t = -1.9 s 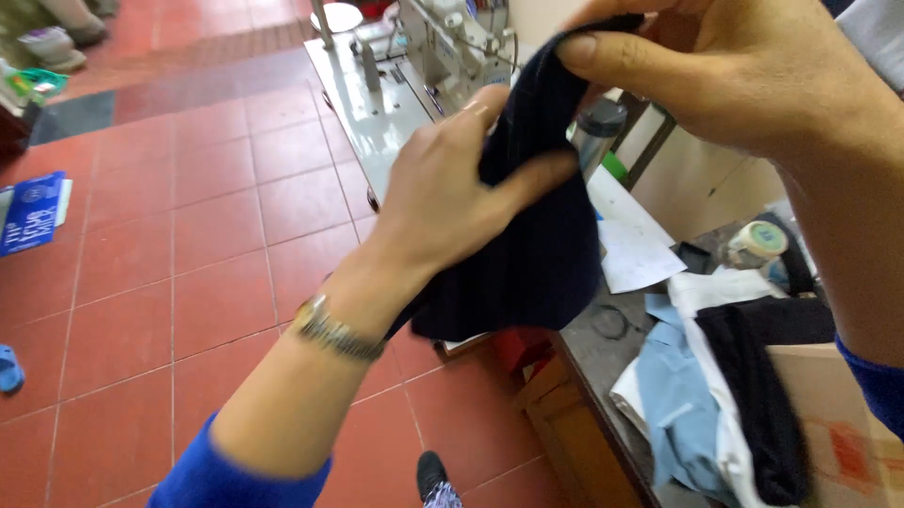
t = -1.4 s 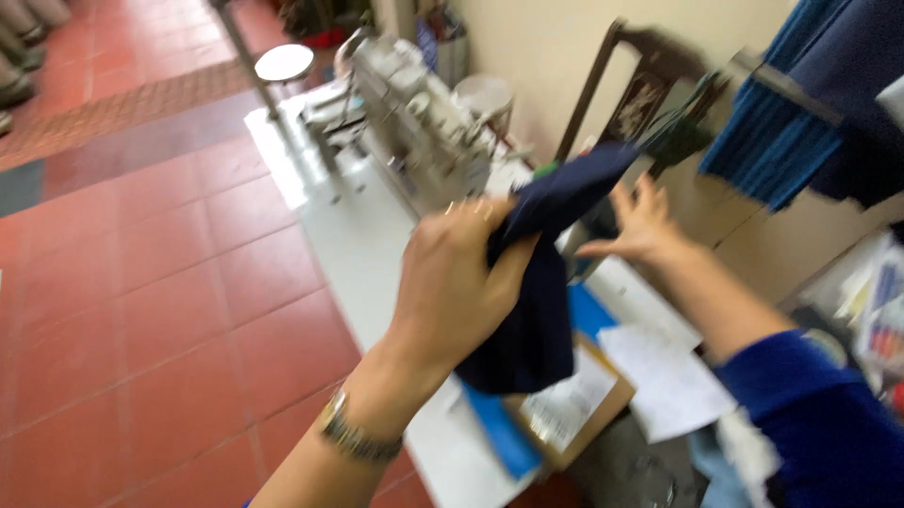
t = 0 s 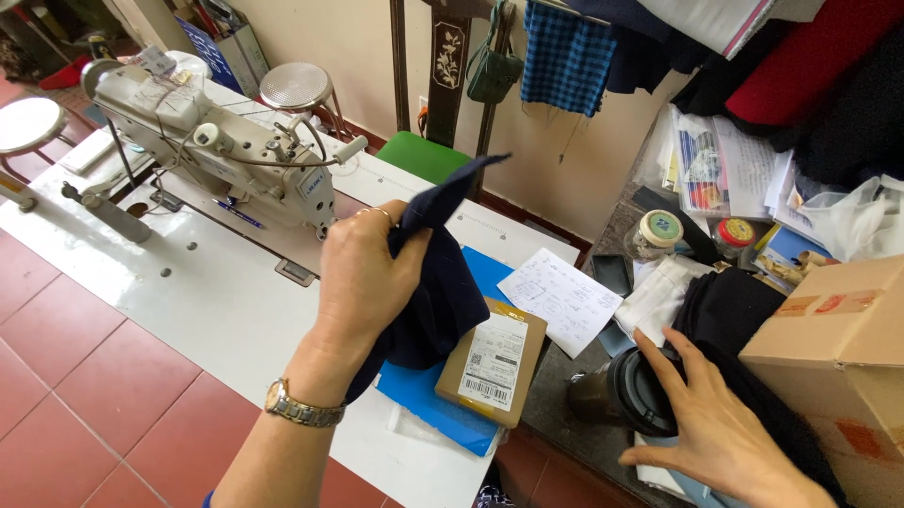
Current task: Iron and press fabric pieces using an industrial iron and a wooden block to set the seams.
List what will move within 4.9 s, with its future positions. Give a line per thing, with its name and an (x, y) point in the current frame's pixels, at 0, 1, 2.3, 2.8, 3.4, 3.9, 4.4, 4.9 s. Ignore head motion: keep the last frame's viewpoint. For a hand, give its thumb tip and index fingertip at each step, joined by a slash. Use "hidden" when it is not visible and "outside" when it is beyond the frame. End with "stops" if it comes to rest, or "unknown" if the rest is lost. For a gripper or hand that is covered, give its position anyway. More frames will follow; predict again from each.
navy fabric panel: (431, 289) (381, 229) (560, 323) stops
black fabric strip: outside outside outside outside outside outside (307, 387) (314, 327)
right hand: (624, 465)/(638, 334) (588, 59)/(550, 37) outside outside outside outside (377, 298)/(365, 302) (438, 415)/(432, 418)

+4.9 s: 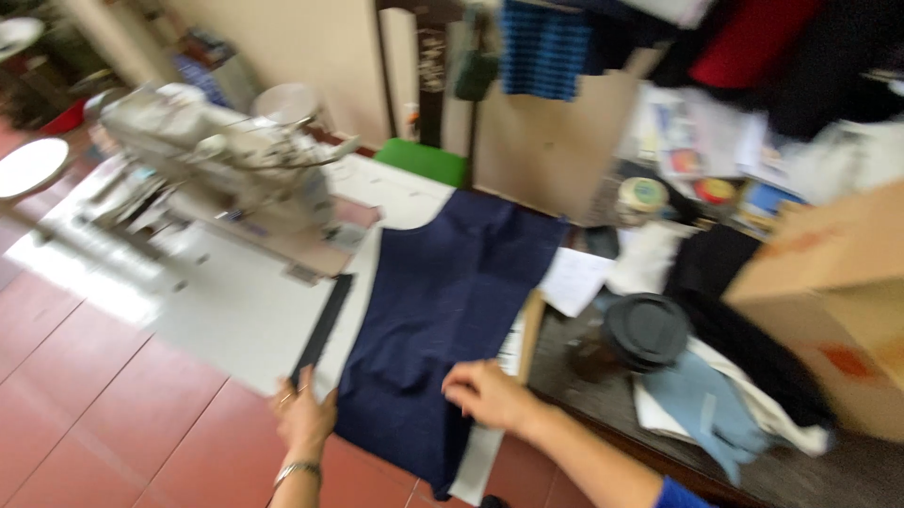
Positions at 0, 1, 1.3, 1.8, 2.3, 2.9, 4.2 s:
left hand: (335, 391)/(308, 370) outside outside outside outside outside outside
right hand: (450, 393)/(444, 397) outside outside outside outside outside outside

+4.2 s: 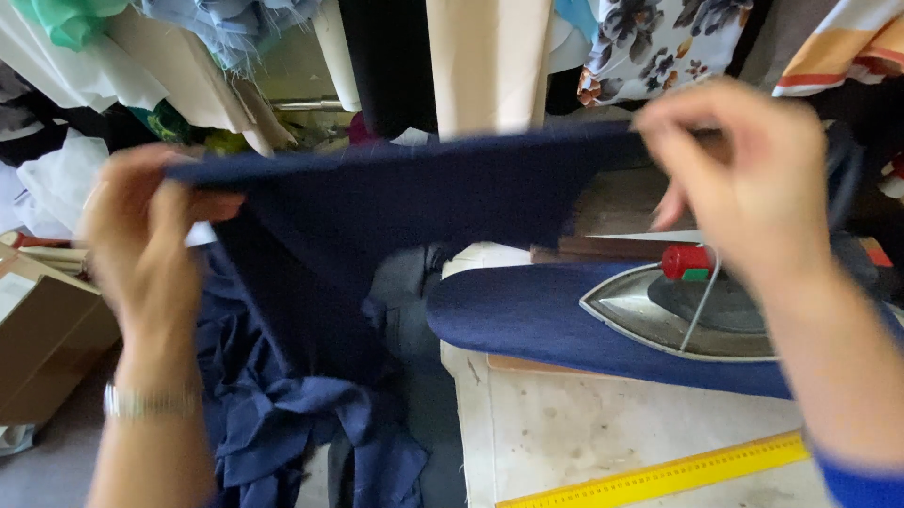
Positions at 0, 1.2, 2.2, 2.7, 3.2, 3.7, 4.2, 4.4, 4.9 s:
navy fabric panel: (367, 205) (458, 376) (436, 369) (436, 359) (401, 374) (442, 365) (496, 422) (488, 419) (471, 400)
industrial steam iron: (720, 303) (720, 303) (739, 317) outside (855, 304) (814, 256) stops
left hand: (179, 173)/(180, 158) (442, 315)/(445, 300) (469, 293)/(456, 287) (453, 301)/(445, 298) (492, 371)/(490, 353) (573, 367)/(573, 364) (529, 402)/(526, 397) (428, 421)/(421, 413) (354, 386)/(354, 407)
right hand: (645, 129)/(642, 132) (610, 456)/(600, 452) (716, 308)/(753, 293) outside (820, 279)/(873, 307) (811, 244)/(797, 211) (639, 361)/(642, 370) (638, 352)/(641, 365) (607, 316)/(602, 319)

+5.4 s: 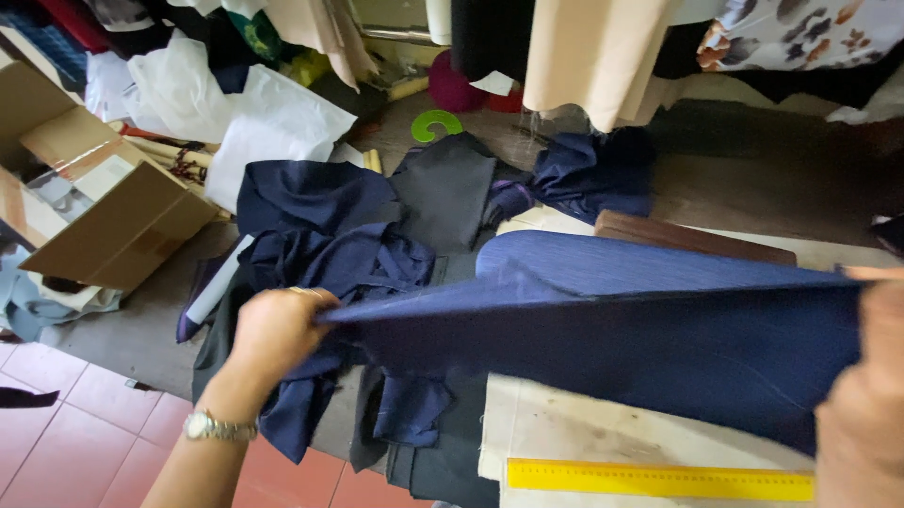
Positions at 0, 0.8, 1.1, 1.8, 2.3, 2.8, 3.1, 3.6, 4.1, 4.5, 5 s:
navy fabric panel: (593, 339) (301, 386) (330, 378) (141, 500) outside outside outside outside outside outside hidden
left hand: (321, 325)/(334, 307) outside outside outside outside outside outside outside outside outside (109, 381)/(130, 377)
right hand: (880, 356)/(890, 294) (637, 204)/(631, 207) (576, 164)/(573, 169) (281, 225)/(278, 226) outside outside outside outside outside/(11, 138) outside (44, 430)/(64, 427)

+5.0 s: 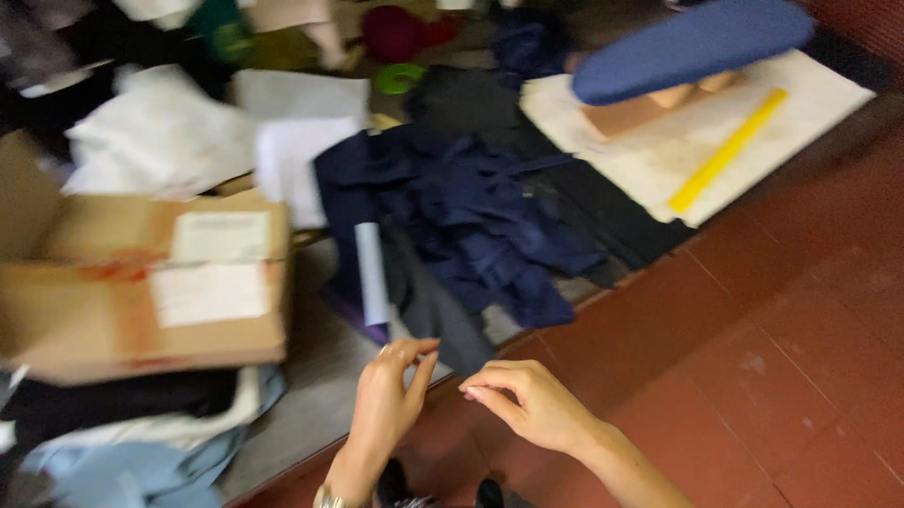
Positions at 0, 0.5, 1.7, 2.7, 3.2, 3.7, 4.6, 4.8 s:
narrow navy fabric strip: (537, 165) (558, 144) outside outside (742, 2) (732, 10) hidden hidden
left hand: (431, 359)/(437, 346) (523, 179)/(523, 177) (692, 45)/(685, 54) (665, 38)/(660, 47) (671, 36)/(664, 43) (673, 35)/(667, 40) (639, 84)/(636, 79) (639, 64)/(638, 62)
right hand: (469, 390)/(461, 395) (618, 255)/(604, 263) (769, 17)/(757, 26) (724, 6)/(742, 8) unknown

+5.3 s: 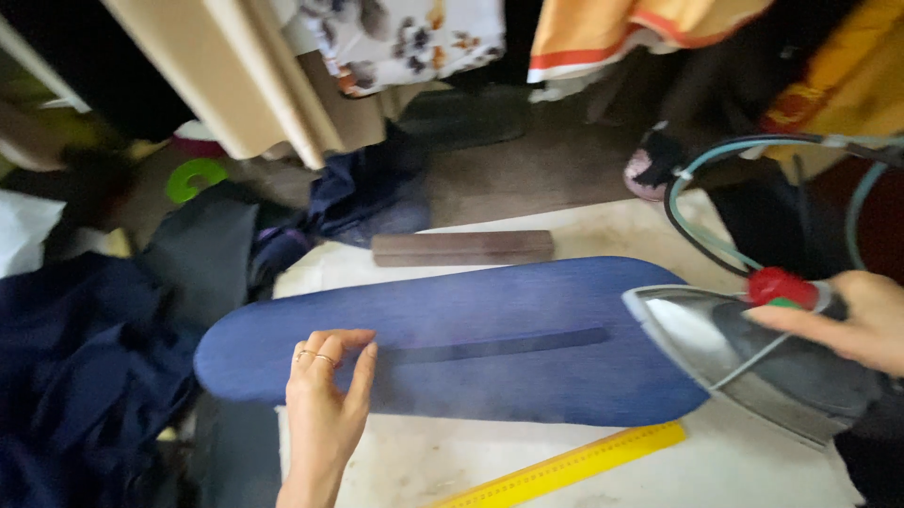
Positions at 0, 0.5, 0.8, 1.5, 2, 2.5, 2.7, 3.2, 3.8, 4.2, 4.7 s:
industrial steam iron: (770, 353) (782, 387) (742, 336) (760, 339) stops
left hand: (369, 351)/(371, 344) (403, 345)/(399, 335) (447, 341)/(442, 330) (407, 346)/(406, 341) (516, 345)/(518, 338) (510, 349)/(525, 343) (507, 351)/(526, 347) (480, 341)/(503, 331) (504, 344)/(527, 337) (505, 342)/(522, 338) (507, 340)/(516, 339)
right hand: (753, 312)/(785, 341) (755, 327)/(798, 374) (711, 291)/(745, 335) (582, 345)/(575, 337) (585, 348)/(574, 343) (579, 349)/(568, 341) (577, 347)/(564, 343) (579, 341)/(564, 337) (577, 343)/(560, 333) stops

